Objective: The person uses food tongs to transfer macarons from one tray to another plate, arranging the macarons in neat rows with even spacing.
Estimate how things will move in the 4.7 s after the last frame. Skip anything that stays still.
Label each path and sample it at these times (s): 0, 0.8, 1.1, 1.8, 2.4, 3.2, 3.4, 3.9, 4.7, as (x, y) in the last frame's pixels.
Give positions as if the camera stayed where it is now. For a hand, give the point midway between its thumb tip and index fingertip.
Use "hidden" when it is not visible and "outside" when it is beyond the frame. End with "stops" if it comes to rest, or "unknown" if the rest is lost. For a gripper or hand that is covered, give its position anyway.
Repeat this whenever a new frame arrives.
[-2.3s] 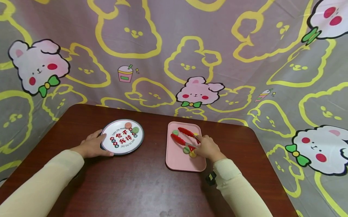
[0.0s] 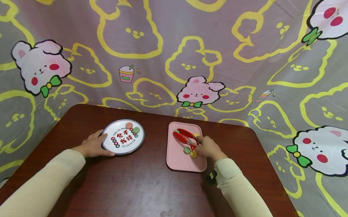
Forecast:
red food tongs: (192, 141) (193, 139) (193, 138) (190, 136) (186, 134) (178, 132) (175, 132) (173, 132) (167, 132)
green macaron: (176, 131) (177, 128) (176, 127) (173, 124) (169, 123) (160, 121) (157, 120) (155, 120) (148, 121)
right hand: (195, 145) (197, 143) (197, 142) (193, 139) (187, 137) (179, 137) (177, 137) (174, 137) (169, 138)

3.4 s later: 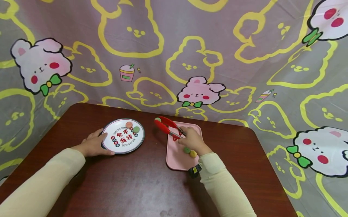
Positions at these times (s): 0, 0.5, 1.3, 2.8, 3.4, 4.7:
red food tongs: (176, 132) (174, 132) (167, 132) (156, 133) (152, 133) (143, 135)
green macaron: (158, 120) (155, 120) (148, 120) (138, 122) (133, 123) (124, 125)
right hand: (177, 137) (175, 136) (170, 138) (158, 138) (155, 138) (145, 137)

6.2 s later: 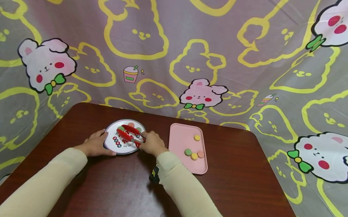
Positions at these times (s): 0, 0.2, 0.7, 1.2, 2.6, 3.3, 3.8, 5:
red food tongs: (138, 138) (137, 138) (137, 138) (136, 138) (136, 138) (136, 137) (136, 136) (143, 134)
right hand: (140, 140) (139, 139) (138, 139) (137, 140) (137, 141) (138, 139) (137, 138) (147, 135)

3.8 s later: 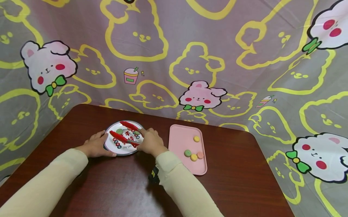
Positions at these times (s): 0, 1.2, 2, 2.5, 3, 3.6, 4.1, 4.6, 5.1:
red food tongs: (136, 137) (143, 134) (153, 135) (158, 136) (164, 138) (169, 142) (174, 144) (180, 146) (187, 149)
right hand: (137, 139) (147, 136) (157, 136) (162, 138) (166, 140) (172, 144) (176, 146) (184, 149) (190, 151)

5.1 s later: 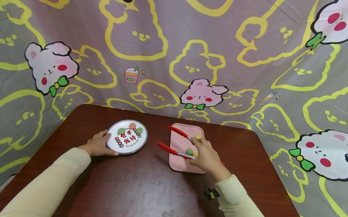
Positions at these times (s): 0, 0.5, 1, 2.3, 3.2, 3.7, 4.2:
red food tongs: (188, 148) (193, 150) (199, 152) (207, 157) (209, 159) stops
right hand: (191, 150) (196, 151) (201, 154) (207, 160) (213, 162) stops

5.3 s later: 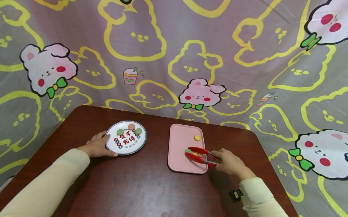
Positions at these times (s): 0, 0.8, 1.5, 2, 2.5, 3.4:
red food tongs: (210, 158) (210, 157) (209, 155) (208, 151) (206, 148) (201, 141)
green macaron: (188, 151) (187, 150) (187, 147) (186, 143) (185, 140) (180, 133)
right hand: (213, 162) (213, 160) (212, 158) (210, 154) (209, 150) (204, 144)

